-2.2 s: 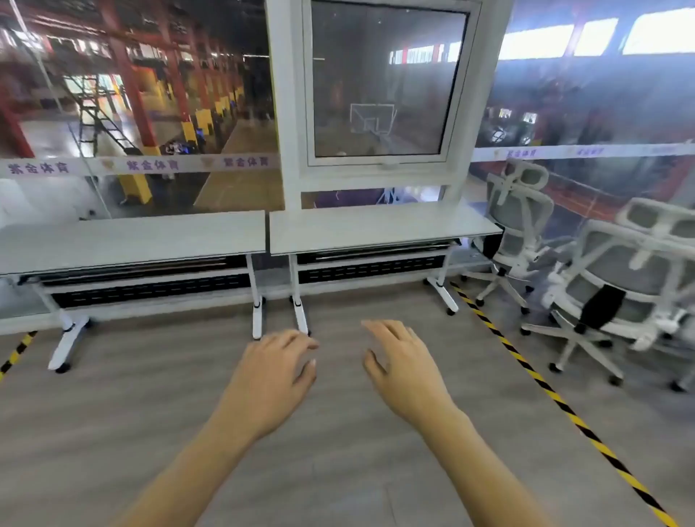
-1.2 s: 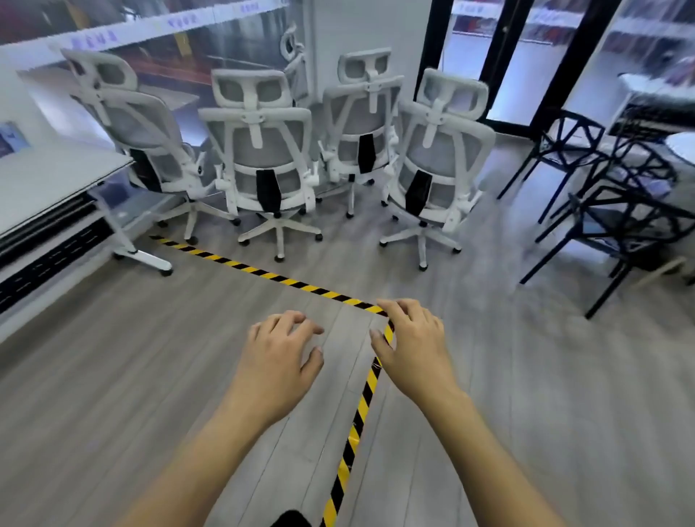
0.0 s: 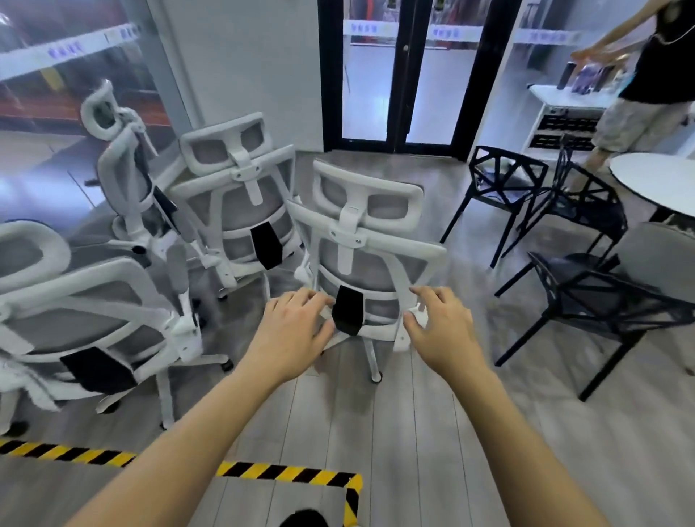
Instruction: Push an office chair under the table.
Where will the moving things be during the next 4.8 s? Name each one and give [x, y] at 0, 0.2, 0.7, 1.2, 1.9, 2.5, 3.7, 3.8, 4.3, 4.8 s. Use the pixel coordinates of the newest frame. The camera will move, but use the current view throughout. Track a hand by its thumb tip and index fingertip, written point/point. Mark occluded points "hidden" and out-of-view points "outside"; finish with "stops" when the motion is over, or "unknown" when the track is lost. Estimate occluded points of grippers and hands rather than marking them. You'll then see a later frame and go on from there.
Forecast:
white office chair with grey mesh: [362, 269] [362, 269] [365, 270] [372, 302] [307, 504] outside hidden hidden hidden hidden
left hand: [330, 319]/[331, 307] [334, 266]/[333, 253] [327, 227]/[323, 211] [357, 288]/[339, 280] outside unknown
right hand: [409, 313]/[413, 291] [403, 269]/[407, 253] [386, 242]/[396, 240] [421, 285]/[431, 278] [405, 516]/[398, 474] unknown

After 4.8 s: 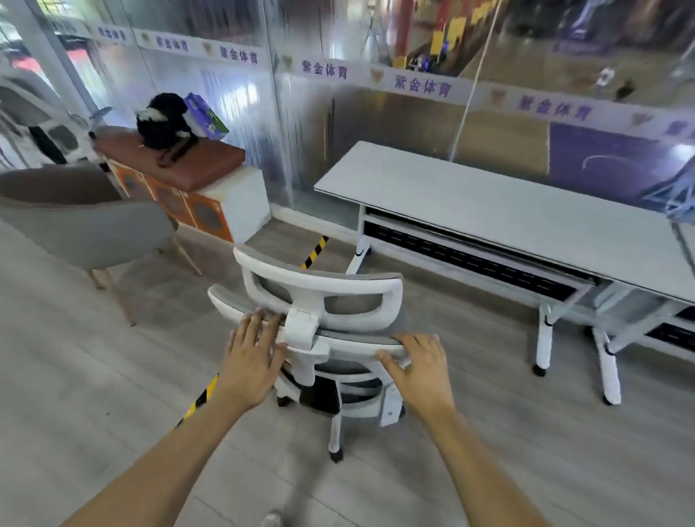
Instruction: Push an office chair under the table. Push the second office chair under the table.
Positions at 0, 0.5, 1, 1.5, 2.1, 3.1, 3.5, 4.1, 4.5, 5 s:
white office chair with grey mesh: [323, 346] [281, 293] [351, 324] stops
left hand: [280, 342]/[278, 317] [248, 299]/[252, 278] [326, 331]/[342, 313] outside unknown
right hand: [382, 351]/[391, 340] [337, 310]/[351, 302] [390, 365]/[412, 344] outside unknown

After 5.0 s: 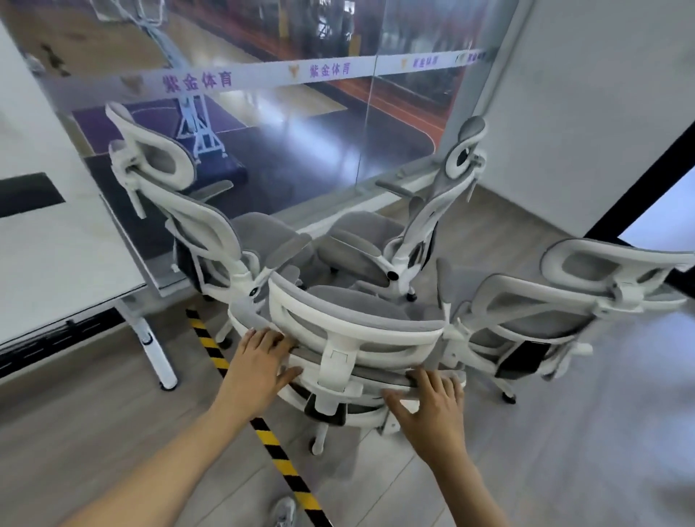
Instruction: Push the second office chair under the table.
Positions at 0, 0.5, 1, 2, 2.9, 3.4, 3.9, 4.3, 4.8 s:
white office chair with grey mesh: [347, 359] [326, 434] outside hidden hidden hidden hidden hidden hidden
left hand: [299, 368]/[292, 351] outside/[284, 523] outside unknown
right hand: [387, 390]/[405, 382] [420, 500]/[423, 459] outside unknown

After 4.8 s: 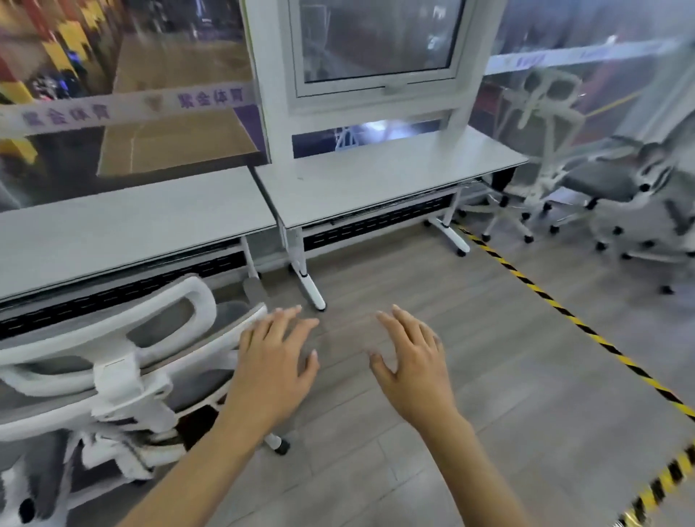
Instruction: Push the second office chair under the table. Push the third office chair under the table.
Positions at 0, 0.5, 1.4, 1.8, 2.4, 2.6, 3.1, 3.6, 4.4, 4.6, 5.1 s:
white office chair with grey mesh: [673, 206] [673, 206] [673, 206] [673, 206] [673, 206] [673, 206] outside outside outside outside [663, 249]
left hand: [312, 353]/[314, 326] [585, 303]/[577, 286] outside outside outside outside outside outside outside outside outside
right hand: [374, 352]/[382, 316] [628, 312]/[634, 288] outside outside outside outside outside outside outside outside outside

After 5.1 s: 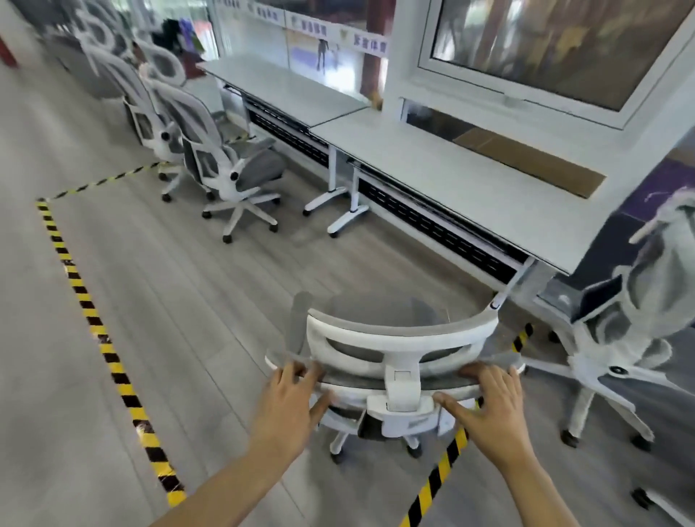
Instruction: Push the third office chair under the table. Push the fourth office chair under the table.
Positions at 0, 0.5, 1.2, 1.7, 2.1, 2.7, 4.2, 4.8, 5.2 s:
white office chair with grey mesh: [393, 375] [323, 285] [267, 210] [260, 191] [260, 191] [270, 209] stops
left hand: [330, 395]/[322, 376] [244, 248]/[244, 237] [203, 158]/[208, 151] [195, 129]/[203, 123] [187, 129]/[196, 123] [206, 121]/[221, 123] outside outside outside
right hand: [440, 396]/[462, 380] [317, 245]/[336, 239] [253, 157]/[267, 162] [231, 136]/[244, 142] [229, 139]/[241, 139] [223, 140]/[240, 134] outside unknown

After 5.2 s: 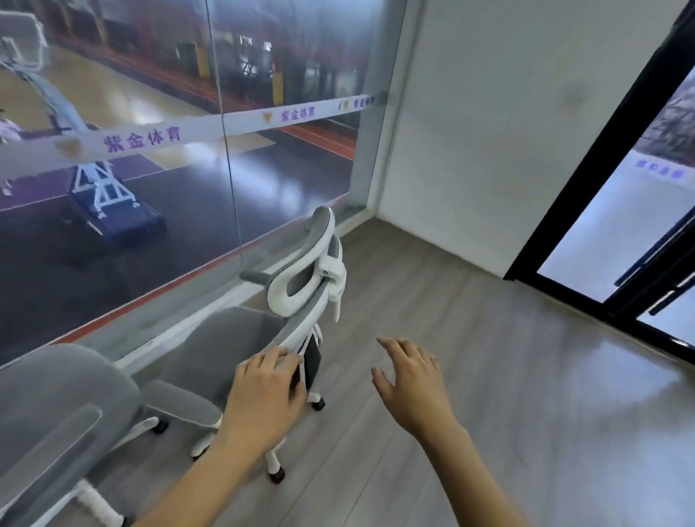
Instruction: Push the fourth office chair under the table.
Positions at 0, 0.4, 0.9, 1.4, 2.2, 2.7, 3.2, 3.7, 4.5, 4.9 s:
white office chair with grey mesh: [271, 331] [268, 343] [275, 364] [270, 441] outside outside outside hidden hidden hidden
left hand: [297, 388]/[297, 369] [316, 328]/[299, 318] [339, 344]/[324, 346] [393, 479]/[372, 502] outside unknown
right hand: [375, 364]/[381, 333] [362, 268]/[352, 256] [363, 279]/[349, 269] [387, 366]/[361, 358] outside unknown

